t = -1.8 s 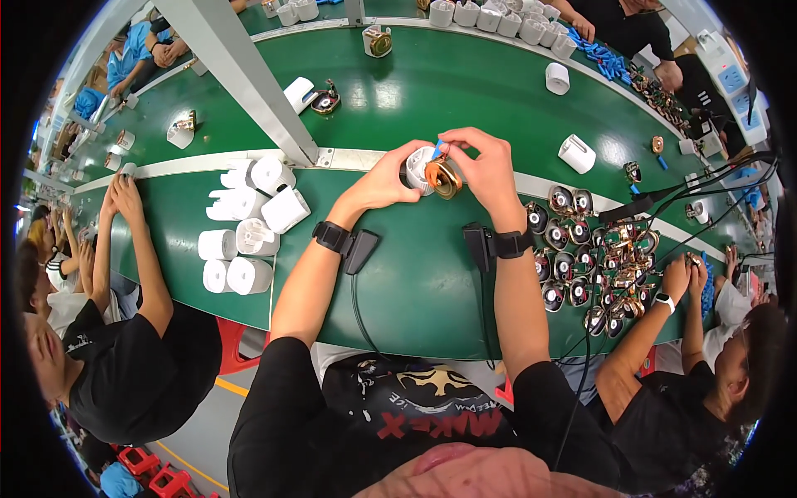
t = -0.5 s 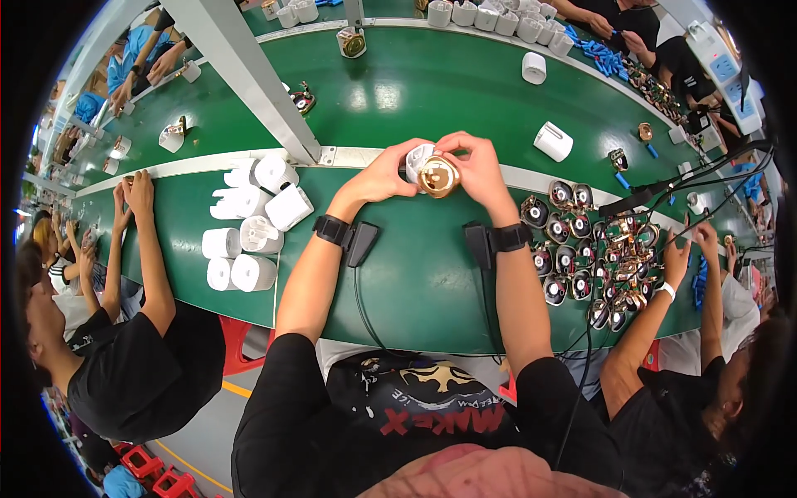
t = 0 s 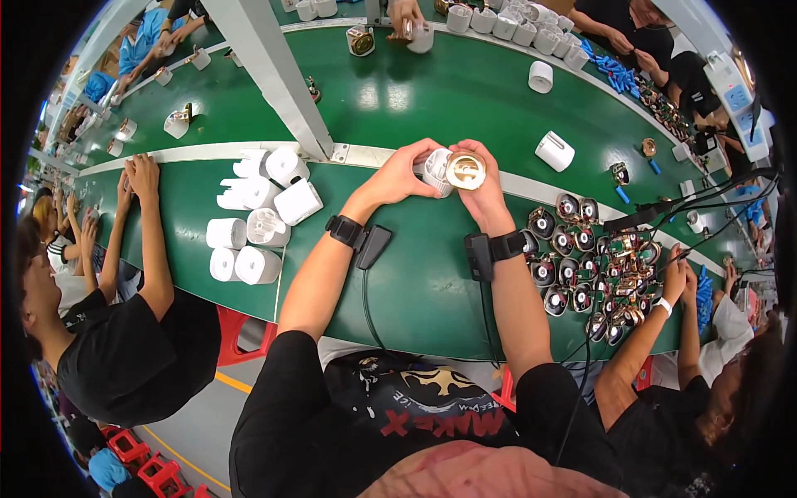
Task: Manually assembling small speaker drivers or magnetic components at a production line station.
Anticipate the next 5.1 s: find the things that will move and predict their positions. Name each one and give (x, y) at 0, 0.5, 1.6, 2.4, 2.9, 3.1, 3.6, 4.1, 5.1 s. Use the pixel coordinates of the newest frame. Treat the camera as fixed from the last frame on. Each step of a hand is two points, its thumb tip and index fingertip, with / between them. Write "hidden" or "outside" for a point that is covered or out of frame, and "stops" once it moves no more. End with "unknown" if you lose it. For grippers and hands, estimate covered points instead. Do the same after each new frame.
white plastic housing: (437, 171) (431, 151) (253, 114) stops
gold speaker with blue battery: (466, 171) (461, 145) (261, 90) stops
white plastic housing: (554, 151) (554, 151) (443, 148) (451, 150) (447, 158) (445, 156) (441, 160) (443, 161) (385, 114)
gold speaker with blue battery: (619, 173) (619, 173) (619, 173) (602, 164) (524, 129) (504, 119) (501, 131) (491, 132) (420, 108)
left hand: (441, 196)/(446, 159) (427, 176)/(424, 140) (445, 176)/(438, 126) (441, 173)/(440, 132) (437, 181)/(438, 137) (436, 182)/(443, 141) (442, 192)/(446, 146) (442, 194)/(444, 148) (386, 133)/(357, 97)
right hand: (463, 151)/(459, 142) (479, 155)/(477, 142) (449, 158)/(452, 142) (579, 159)/(578, 165) (481, 132)/(472, 126) (459, 130)/(452, 125) (463, 141)/(460, 132) (451, 150)/(452, 139) (421, 166)/(419, 161)

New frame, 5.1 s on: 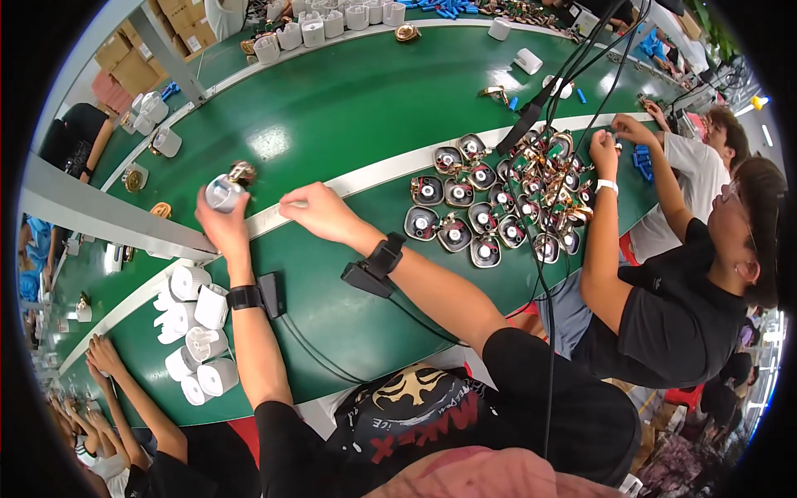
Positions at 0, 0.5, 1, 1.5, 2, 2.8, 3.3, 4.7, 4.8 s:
white plastic housing: (224, 193) (166, 213) stops
gold speaker with blue battery: (242, 172) (171, 198) stops
white plastic housing: (212, 306) (212, 306) (212, 306) (221, 296) (287, 201) (286, 202) (284, 203) (283, 212) (283, 212)
gold speaker with blue battery: (496, 93) (484, 89) (476, 87) (294, 129) (344, 148) (329, 152) (325, 152) (281, 155) (279, 155)
left hand: (248, 197)/(208, 184) (243, 202)/(200, 193) (255, 185)/(237, 167) (229, 310)/(215, 283) (301, 219)/(275, 179) (307, 212)/(279, 181) (311, 211)/(286, 182) (315, 219)/(294, 186) (315, 219)/(294, 186)
right hand: (287, 210)/(285, 206) (475, 67)/(484, 68) (481, 85)/(489, 80) (345, 91)/(324, 94) (323, 150)/(319, 141) (311, 167)/(302, 158) (311, 167)/(301, 166) (296, 182)/(282, 174) (297, 182)/(283, 175)

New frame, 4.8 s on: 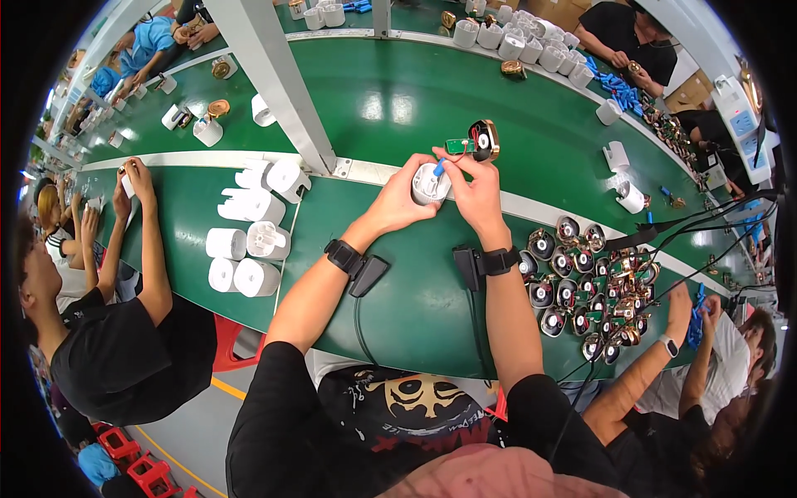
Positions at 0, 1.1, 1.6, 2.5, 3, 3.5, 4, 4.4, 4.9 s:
white plastic housing: (431, 183) (430, 185) (426, 185) (381, 127) (390, 111) stops
gold speaker with blue battery: (483, 139) (472, 145) (472, 154) (396, 112) (418, 91) stops
gold speaker driver: (513, 70) (513, 70) (513, 70) (513, 70) (513, 70) (487, 49) (460, 179) (470, 222) (499, 235)
left hand: (437, 205)/(436, 165) (438, 206)/(439, 166) (437, 207)/(439, 170) (384, 137)/(360, 113) (455, 92)/(440, 57) (440, 59)/(440, 44) (424, 180)/(426, 159) (444, 223)/(452, 188) (505, 188)/(524, 158)
right hand: (446, 164)/(438, 150) (446, 168)/(441, 159) (435, 171)/(432, 161) (423, 182)/(423, 177) (430, 182)/(427, 180) (423, 186)/(419, 183) (459, 167)/(451, 167) (512, 159)/(503, 157) (501, 193)/(496, 197)

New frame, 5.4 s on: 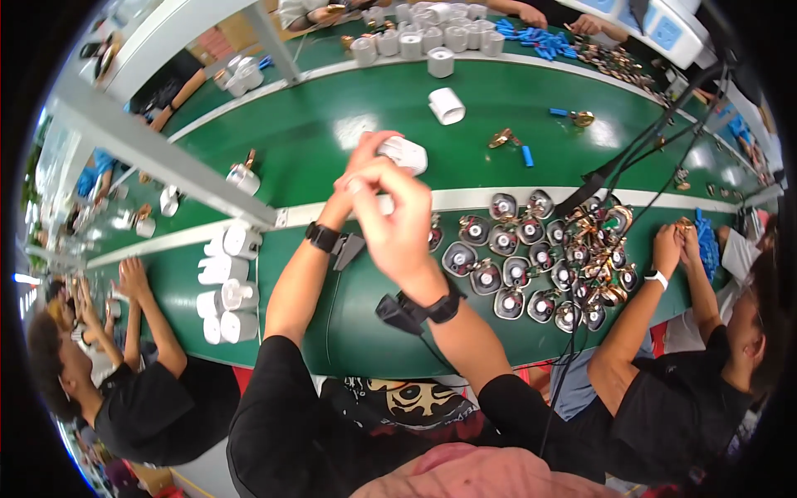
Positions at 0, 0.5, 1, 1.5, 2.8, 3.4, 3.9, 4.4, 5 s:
white plastic housing: (405, 156) (344, 212) (335, 213) (346, 214) (352, 206) (361, 206) (305, 163) (272, 173) (272, 173)
gold speaker with blue battery: (501, 138) (493, 136) (503, 133) (416, 166) (396, 187) (411, 189) (304, 140) (294, 153) (294, 153)
white plastic housing: (446, 106) (446, 106) (446, 106) (446, 106) (446, 106) (446, 106) (446, 106) (363, 111) (360, 195)
left hand: (409, 178)/(404, 139) (367, 223)/(362, 183) (369, 222)/(365, 183) (375, 224)/(370, 187) (379, 214)/(362, 184) (382, 223)/(366, 187) (318, 169)/(291, 151) (374, 128)/(353, 97) (375, 219)/(348, 181)
right hand: (355, 183)/(352, 186) (498, 128)/(504, 124) (515, 140)/(521, 141) (389, 164)/(387, 148) (381, 193)/(382, 185) (378, 191)/(372, 177) (344, 226)/(346, 215) (365, 203)/(362, 204) (434, 87)/(430, 82)

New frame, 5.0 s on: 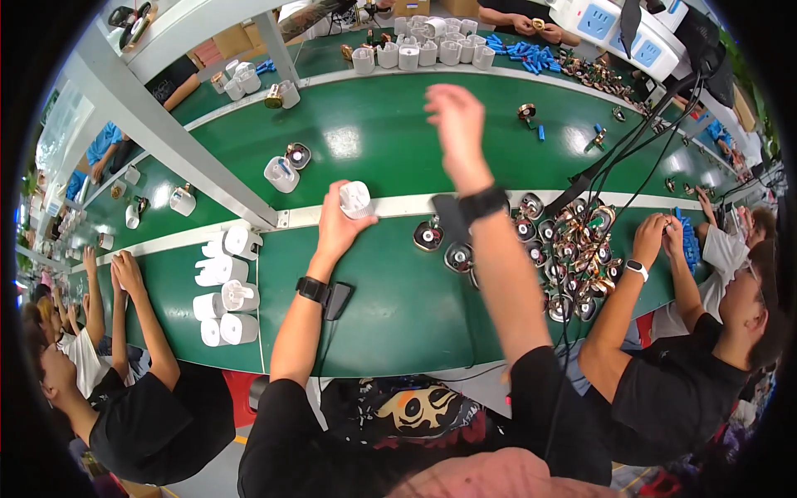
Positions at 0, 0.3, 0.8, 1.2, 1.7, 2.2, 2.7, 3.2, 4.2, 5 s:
white plastic housing: (356, 199) (373, 197) (371, 198) (351, 199) (351, 199) (348, 198) (350, 200) (350, 201) (358, 204) (367, 203)
gold speaker with blue battery: (527, 112) (527, 112) (529, 124) (356, 155) (351, 163) (341, 158) (340, 161) (339, 171) (379, 174) (372, 171)
left hand: (373, 221)/(348, 184) (386, 221)/(364, 184) (387, 218)/(365, 183) (381, 218)/(353, 179) (371, 214)/(346, 183) (368, 210)/(344, 183) (368, 212)/(346, 184) (371, 212)/(344, 184) (372, 216)/(353, 188) (382, 221)/(357, 190)
right hand: (436, 96)/(432, 91) (531, 115)/(540, 123) (525, 117)/(526, 122) (410, 140)/(400, 134) (380, 180)/(378, 171) (379, 184)/(380, 177) (374, 189)/(377, 180) (368, 193)/(368, 189) (365, 191)/(359, 192) (376, 189)/(370, 192)

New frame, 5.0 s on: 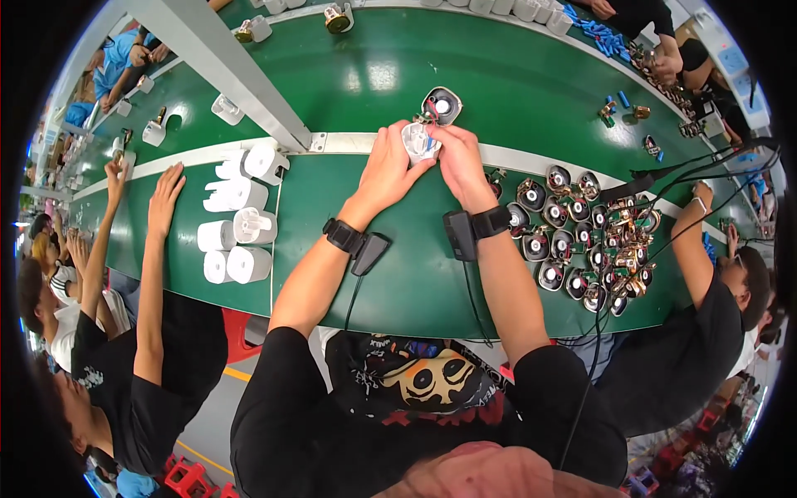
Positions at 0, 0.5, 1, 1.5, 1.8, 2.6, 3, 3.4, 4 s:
white plastic housing: (420, 141) (422, 146) (421, 143) (380, 105) (365, 90) (354, 78) stops
gold speaker with blue battery: (441, 106) (446, 113) (439, 108) (406, 80) (397, 94) (379, 82) stops
gold speaker with blue battery: (606, 115) (606, 115) (606, 115) (606, 115) (606, 115) (606, 115) (606, 115) (568, 87) (460, 166)
right hand: (429, 127)/(421, 130) (436, 134)/(426, 137) (434, 132)/(425, 131) (411, 138)/(413, 124) (407, 138)/(408, 132) (406, 153)/(403, 148) (412, 160)/(405, 157) (417, 165)/(412, 163) (407, 163)/(423, 148)

